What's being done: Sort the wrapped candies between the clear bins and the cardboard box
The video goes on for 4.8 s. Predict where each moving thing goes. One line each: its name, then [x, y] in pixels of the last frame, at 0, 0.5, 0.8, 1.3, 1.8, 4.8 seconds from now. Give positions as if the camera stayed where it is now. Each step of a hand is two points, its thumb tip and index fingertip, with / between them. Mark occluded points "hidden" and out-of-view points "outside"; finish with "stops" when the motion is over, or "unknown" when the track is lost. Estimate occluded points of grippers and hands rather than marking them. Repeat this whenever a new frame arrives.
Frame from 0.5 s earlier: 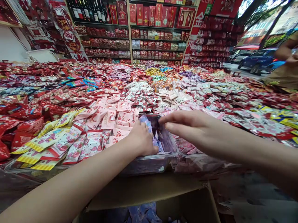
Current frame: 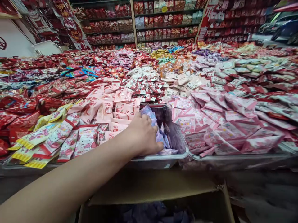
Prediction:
purple wrapped candy: hidden [178, 214] outside outside [175, 135] hidden

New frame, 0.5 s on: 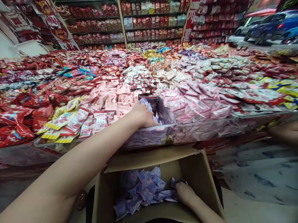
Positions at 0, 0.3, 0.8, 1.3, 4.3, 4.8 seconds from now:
purple wrapped candy: [174, 183] [176, 180] [184, 166] [164, 107] hidden hidden
right hand: [179, 190]/[174, 193] [183, 183]/[186, 192] [190, 169]/[192, 174] [175, 108]/[170, 113] [148, 111]/[146, 115] [146, 111]/[144, 115]

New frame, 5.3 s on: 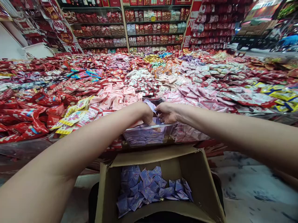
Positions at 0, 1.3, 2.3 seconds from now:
right hand: [152, 111]/[151, 113] [173, 138]/[171, 140] unknown

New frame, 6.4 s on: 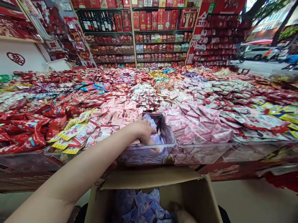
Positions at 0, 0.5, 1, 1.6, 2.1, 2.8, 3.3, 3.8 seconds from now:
purple wrapped candy: hidden hidden [172, 201] [178, 194] outside [183, 209] [187, 169] [188, 153]
left hand: [152, 148]/[157, 133] [153, 148]/[157, 135] [154, 149]/[158, 134] [158, 150]/[160, 134] [155, 147]/[159, 134] [153, 147]/[158, 133] [154, 147]/[158, 134] [154, 149]/[158, 134]

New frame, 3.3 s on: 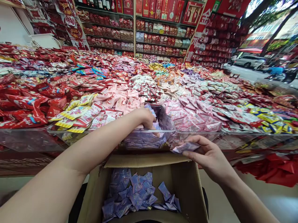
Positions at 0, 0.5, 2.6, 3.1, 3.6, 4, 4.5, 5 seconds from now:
purple wrapped candy: [185, 147] [187, 136] hidden hidden hidden hidden hidden hidden
purple wrapped candy: [164, 190] [164, 190] [164, 190] [161, 186] [163, 187] [176, 156] [186, 155] [184, 150]
right hand: [185, 151]/[186, 143] [189, 145]/[186, 136] [157, 110]/[157, 109] [160, 189]/[156, 185] [162, 193]/[162, 186] [175, 158]/[176, 143] [184, 161]/[188, 155] [183, 158]/[188, 153]

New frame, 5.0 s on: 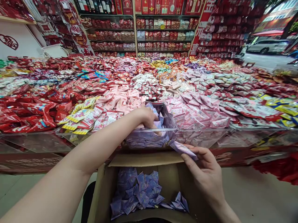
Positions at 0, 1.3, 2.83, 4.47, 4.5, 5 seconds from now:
purple wrapped candy: hidden hidden [158, 189] [161, 106] [160, 108] hidden
right hand: [185, 157]/[190, 152] [151, 111]/[152, 110] [159, 189]/[161, 187] [163, 109]/[160, 101] [161, 109]/[158, 103] unknown

